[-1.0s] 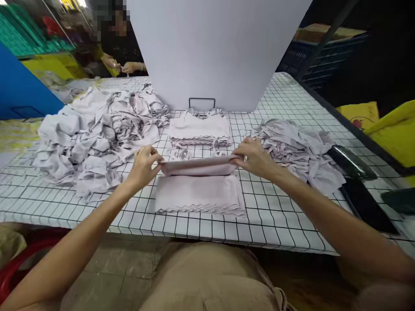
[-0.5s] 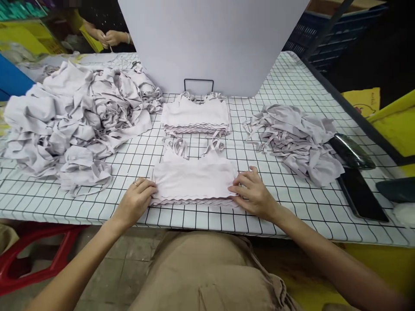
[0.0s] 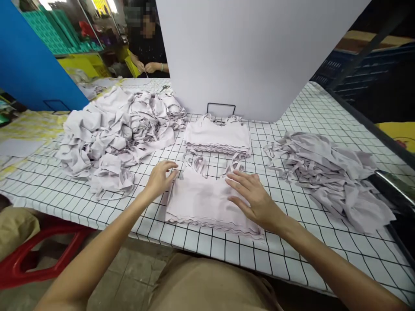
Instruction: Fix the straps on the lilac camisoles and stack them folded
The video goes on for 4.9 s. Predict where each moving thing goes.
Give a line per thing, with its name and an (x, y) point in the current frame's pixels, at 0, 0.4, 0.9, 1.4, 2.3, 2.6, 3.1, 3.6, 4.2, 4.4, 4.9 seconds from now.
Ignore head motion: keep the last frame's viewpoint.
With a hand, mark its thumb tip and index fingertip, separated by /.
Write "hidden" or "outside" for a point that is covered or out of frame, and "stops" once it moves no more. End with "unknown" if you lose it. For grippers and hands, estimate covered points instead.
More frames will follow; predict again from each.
lilac camisole: (209, 200) (212, 199) (208, 197) (209, 201) (212, 202) (215, 203) stops
left hand: (177, 172)/(179, 169) (188, 152)/(185, 152) (198, 153)/(193, 147) (194, 150)/(192, 151) (198, 187)/(196, 182) (201, 189)/(196, 186) (200, 188)/(199, 190) stops
right hand: (230, 198)/(224, 182) (207, 165)/(203, 164) (192, 142)/(194, 150) (199, 140)/(192, 139) (201, 172)/(200, 174) (204, 174)/(204, 177) (200, 183)/(200, 186) stops

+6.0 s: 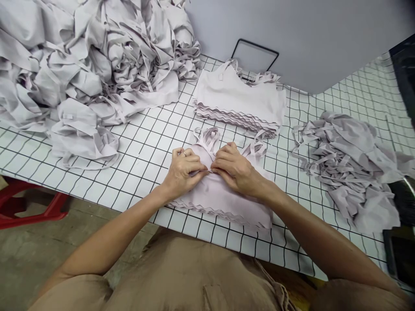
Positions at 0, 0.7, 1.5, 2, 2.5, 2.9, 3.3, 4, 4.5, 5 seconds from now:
lilac camisole: (223, 195) (225, 187) (217, 182) (234, 190) (242, 197) (255, 203) (248, 201) (238, 195) (226, 190) (223, 189)
left hand: (208, 169)/(206, 175) (199, 164)/(198, 155) (257, 136)/(259, 136) (303, 144)/(279, 144) (296, 163)/(278, 156) (303, 132)/(295, 136) (293, 164)/(278, 164) (254, 175)/(252, 169) (240, 178)/(237, 173) (241, 175)/(241, 177)
right hand: (214, 167)/(211, 175) (206, 120)/(203, 123) (267, 129)/(256, 133) (295, 133)/(284, 127) (337, 144)/(308, 149) (317, 160)/(298, 170) (303, 159)/(295, 172) (280, 163)/(274, 166) (259, 170)/(256, 174) (252, 173)/(250, 177)

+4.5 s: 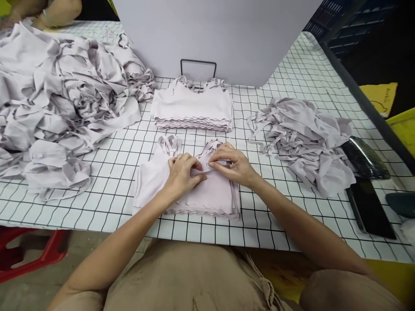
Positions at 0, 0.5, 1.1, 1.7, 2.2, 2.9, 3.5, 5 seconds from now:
lilac camisole: (190, 188) (187, 188) (187, 188) (186, 188) (186, 188) (192, 184) (187, 186) (191, 97)
small stack of lilac camisoles: (191, 213) (191, 213) (191, 213) (191, 213) (191, 213) (191, 213) (184, 207) (190, 110)
left hand: (204, 175)/(200, 171) (203, 172)/(204, 173) (202, 172)/(204, 174) (204, 172)/(204, 176) (204, 172)/(204, 178) (199, 174)/(201, 164) (141, 182)/(137, 185) (163, 86)/(160, 85)
right hand: (209, 163)/(209, 167) (206, 167)/(206, 171) (205, 168)/(206, 172) (206, 168)/(206, 172) (210, 169)/(213, 176) (214, 131)/(210, 129) (237, 179)/(243, 182) (219, 95)/(223, 90)

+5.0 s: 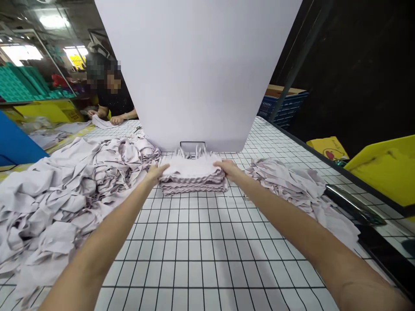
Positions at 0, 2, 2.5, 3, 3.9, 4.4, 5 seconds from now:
lilac camisole: hidden hidden hidden hidden (294, 236) (219, 255) (219, 245)
right hand: (212, 164)/(214, 162) (372, 254)/(408, 253) (284, 278)/(278, 257) (288, 263)/(283, 250) (277, 189)/(287, 195) (228, 199)/(231, 196) (236, 232)/(233, 229)

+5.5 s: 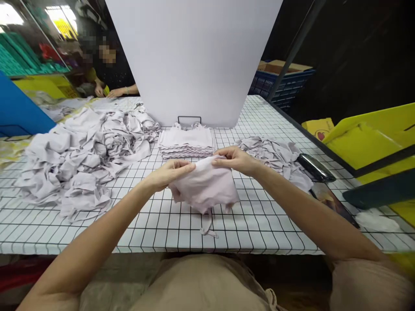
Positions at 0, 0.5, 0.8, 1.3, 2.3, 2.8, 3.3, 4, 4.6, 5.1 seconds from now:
lilac camisole: (204, 184) (191, 151) (185, 135) (184, 105) (197, 213) (195, 213) (195, 214) (193, 212) (188, 210) (188, 208)
left hand: (197, 166)/(195, 175) (158, 143)/(156, 147) (145, 117)/(139, 122) (135, 90)/(132, 91) (177, 174)/(171, 175) (173, 172)/(173, 175) (175, 168)/(173, 170) (169, 145)/(170, 147) (178, 178)/(178, 180) (174, 173)/(175, 176)
right hand: (211, 164)/(214, 167) (227, 133)/(233, 136) (229, 121)/(231, 121) (222, 101)/(224, 91) (175, 167)/(177, 168) (174, 160)/(172, 165) (172, 222)/(161, 204) (173, 201)/(162, 191) (172, 179)/(170, 180) (172, 171)/(174, 172)

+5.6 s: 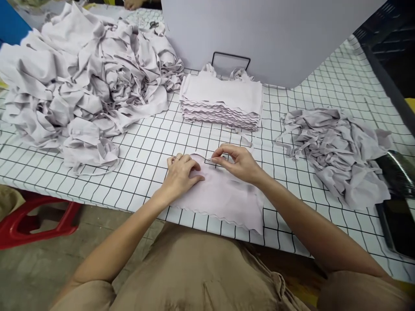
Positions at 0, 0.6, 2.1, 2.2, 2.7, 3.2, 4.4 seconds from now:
left hand: (201, 176)/(198, 172) (204, 176)/(201, 178) (204, 176)/(202, 180) (203, 176)/(201, 180) (203, 176)/(201, 180) (203, 176)/(202, 180) (198, 171)/(194, 167)
right hand: (211, 158)/(213, 161) (206, 171)/(207, 174) (206, 170)/(206, 174) (205, 171)/(205, 175) (206, 172)/(207, 175) (206, 172)/(207, 176) (193, 135)/(190, 136)

